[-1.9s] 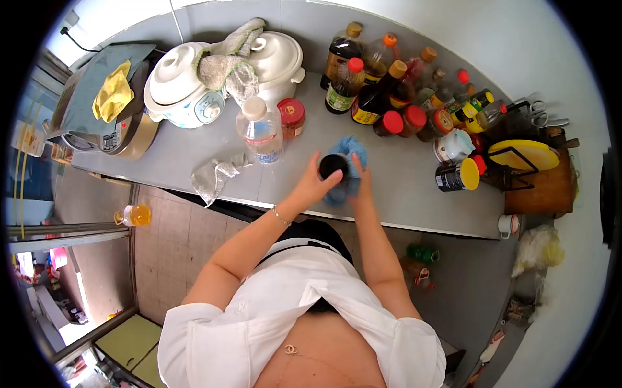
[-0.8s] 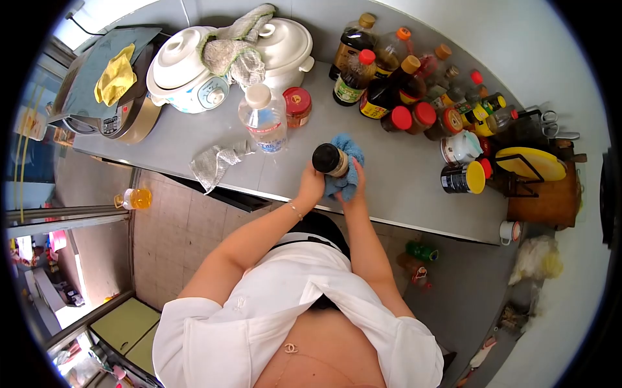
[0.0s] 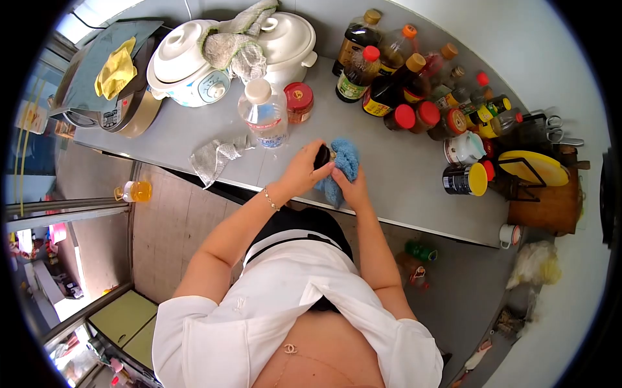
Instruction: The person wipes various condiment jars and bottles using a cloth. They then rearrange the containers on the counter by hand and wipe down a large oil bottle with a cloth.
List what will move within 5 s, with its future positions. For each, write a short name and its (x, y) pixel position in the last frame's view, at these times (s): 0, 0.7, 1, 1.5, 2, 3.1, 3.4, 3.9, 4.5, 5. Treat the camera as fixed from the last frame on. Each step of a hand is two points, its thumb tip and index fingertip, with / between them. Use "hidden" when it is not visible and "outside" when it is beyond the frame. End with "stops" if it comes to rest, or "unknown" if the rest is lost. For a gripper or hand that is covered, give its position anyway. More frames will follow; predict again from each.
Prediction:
blue cloth: (343, 163) (344, 187) (346, 186) (358, 192) (400, 192) (366, 148) (339, 145) (350, 161) (340, 129) (328, 130)
small spice jar with black lid: (325, 157) (332, 175) (338, 159) (352, 150) (429, 151) (443, 150) stops
chili sauce jar with red lid and red label: (297, 101) (297, 101) (297, 101) (297, 101) (297, 101) (297, 101) (297, 101) (297, 100) (327, 136) (332, 137)
left hand: (332, 166)/(325, 140) (335, 190)/(336, 162) (341, 168)/(335, 142) (358, 156)/(354, 131) (433, 161)/(433, 141) (330, 176)/(324, 171) (310, 156)/(299, 142) (323, 111)/(277, 103) (335, 147)/(325, 126) (340, 156)/(328, 129)
right hand: (334, 169)/(339, 156) (347, 161)/(332, 161) (357, 169)/(353, 168) (381, 183)/(370, 178) (424, 186)/(414, 179) (367, 145)/(364, 140) (310, 154)/(313, 142) (368, 150)/(355, 146) (336, 147)/(341, 125) (323, 115)/(340, 119)

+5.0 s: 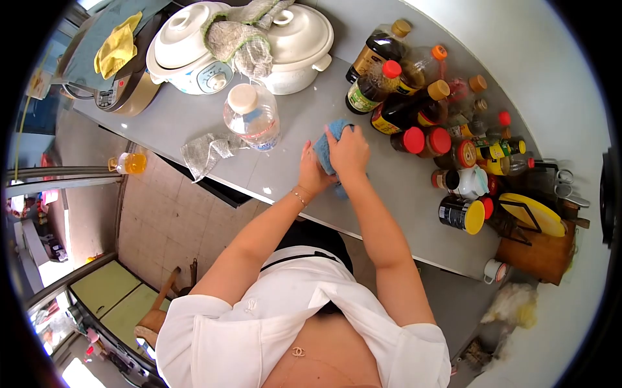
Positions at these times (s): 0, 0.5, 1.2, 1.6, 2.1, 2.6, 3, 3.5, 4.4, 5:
blue cloth: (329, 145) (356, 159) (391, 200) (366, 200) (355, 174) (341, 182) (344, 179) (346, 181) (366, 188) (355, 189)
chili sauce jar with red lid and red label: (332, 152) (337, 153) (336, 162) (336, 162) (339, 158) (340, 155) (328, 165) (332, 178) (348, 178) (340, 164)
left hand: (338, 172)/(329, 142) (342, 172)/(329, 139) (371, 184)/(371, 171) (365, 201)/(358, 199) (339, 174)/(330, 127) (340, 178)/(345, 136) (325, 186)/(319, 141) (337, 200)/(336, 161) (334, 200)/(356, 166) (338, 190)/(329, 147)
right hand: (326, 129)/(344, 135) (369, 122)/(370, 130) (400, 194)/(396, 177) (377, 202)/(375, 201) (346, 162)/(349, 151) (350, 134)/(339, 133) (351, 150)/(341, 144) (340, 153)/(331, 150) (353, 168)/(346, 160) (361, 151)/(346, 145)

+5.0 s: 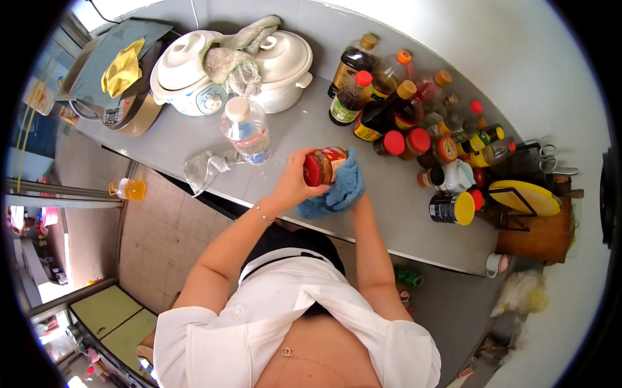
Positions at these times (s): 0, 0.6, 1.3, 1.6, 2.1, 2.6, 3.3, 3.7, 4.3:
blue cloth: (342, 189) (362, 191) (359, 210) (380, 203) (364, 200) (390, 213) (396, 229) (399, 225) (407, 215)
chili sauce jar with red lid and red label: (326, 166) (337, 184) (352, 184) (360, 183) (355, 187) (385, 198) (424, 177) (428, 173) (426, 171)
left hand: (325, 188)/(314, 149) (331, 208)/(345, 172) (351, 207)/(345, 161) (356, 206)/(352, 160) (352, 201)/(370, 174) (383, 217)/(406, 193) (418, 186)/(438, 174) (423, 181)/(441, 173) (425, 177)/(440, 170)
right hand: (344, 154)/(331, 150) (332, 190)/(340, 166) (376, 165)/(367, 163) (390, 165)/(377, 164) (358, 179)/(356, 169) (391, 186)/(385, 177) (429, 220)/(421, 210) (431, 210)/(424, 203) (431, 198)/(437, 183)

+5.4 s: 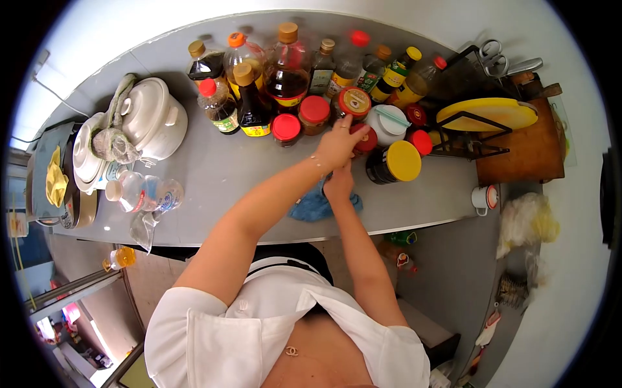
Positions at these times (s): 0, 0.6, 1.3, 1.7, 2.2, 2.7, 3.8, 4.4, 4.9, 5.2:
blue cloth: (316, 205) (313, 198) (162, 187) (149, 188) (192, 190) (184, 200) (219, 191) (216, 178) (223, 167) (200, 190)
large clear plastic bottle with white cap: (147, 193) (147, 193) (149, 184) (158, 186) (199, 218) (191, 212) (211, 206) (212, 172) (202, 191) (196, 174)
left hand: (352, 152)/(366, 127) (185, 217)/(173, 214) (158, 199)/(126, 185) (157, 214)/(132, 185) (185, 240)/(189, 194) (202, 221)/(178, 189) (210, 224)/(201, 180) (219, 199)/(193, 172) (197, 216)/(193, 179) (192, 192)/(174, 172)
right hand: (329, 175)/(332, 153) (326, 155)/(337, 144) (159, 170)/(152, 162) (137, 198)/(133, 172) (181, 195)/(173, 173) (169, 194)/(175, 170) (192, 194)/(198, 153) (201, 164)/(207, 145) (200, 149)/(205, 139) (181, 188)/(185, 173)

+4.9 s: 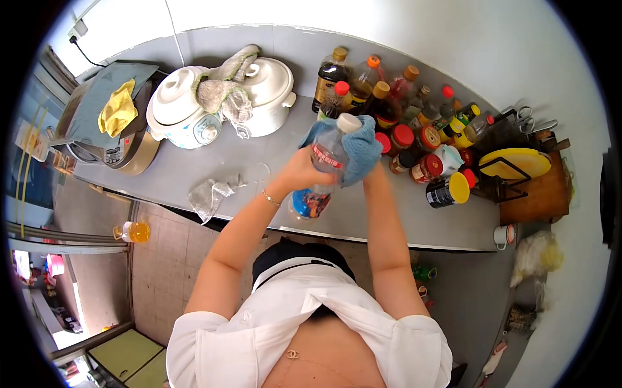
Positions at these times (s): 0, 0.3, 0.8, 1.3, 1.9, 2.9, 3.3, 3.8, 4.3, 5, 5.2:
blue cloth: (361, 150) (342, 160) (312, 185) (318, 195) (310, 199) (346, 205) (337, 222) (311, 231) (315, 211) (324, 199) (325, 169)
large clear plastic bottle with white cap: (324, 167) (317, 153) (299, 128) (305, 147) (299, 137) (319, 181) (344, 214) (308, 177) (287, 167) (313, 163) (311, 159)
left hand: (332, 181)/(331, 151) (323, 163)/(309, 141) (312, 148)/(304, 131) (317, 173)/(310, 145) (310, 157)/(297, 124) (325, 200)/(312, 171) (351, 232)/(340, 198) (324, 195)/(297, 163) (301, 181)/(283, 144) (311, 165)/(316, 146) (313, 161)/(315, 140)
right hand: (348, 129)/(349, 124) (324, 153)/(330, 142) (306, 181)/(306, 166) (324, 159)/(317, 148) (327, 166)/(308, 164) (355, 197)/(339, 192) (351, 194)/(329, 193) (334, 192)/(311, 191) (327, 183)/(318, 189) (326, 165)/(324, 155) (318, 169)/(324, 156)

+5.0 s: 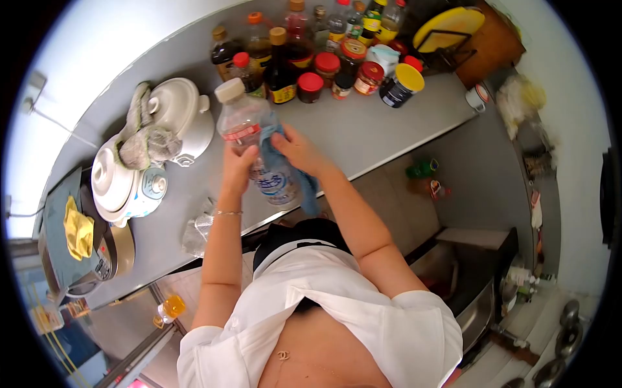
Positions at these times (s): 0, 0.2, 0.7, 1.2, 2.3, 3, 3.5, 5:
blue cloth: (290, 168) (271, 141) (292, 165) (298, 176) (307, 162) (301, 143) (297, 172) (267, 163)
large clear plastic bottle with white cap: (257, 144) (253, 141) (261, 161) (279, 142) (257, 160) (263, 147) (256, 141) (223, 143)
left hand: (256, 147)/(249, 127) (256, 142)/(244, 122) (263, 173)/(252, 130) (284, 164)/(261, 131) (286, 173)/(244, 141) (286, 143)/(245, 134) (286, 145)/(242, 129) (245, 146)/(216, 134)
right hand: (269, 137)/(262, 129) (265, 145)/(263, 130) (280, 141)/(264, 140) (300, 153)/(297, 139) (302, 135)/(281, 144) (307, 142)/(287, 139) (301, 135)/(280, 137) (287, 142)/(266, 141)

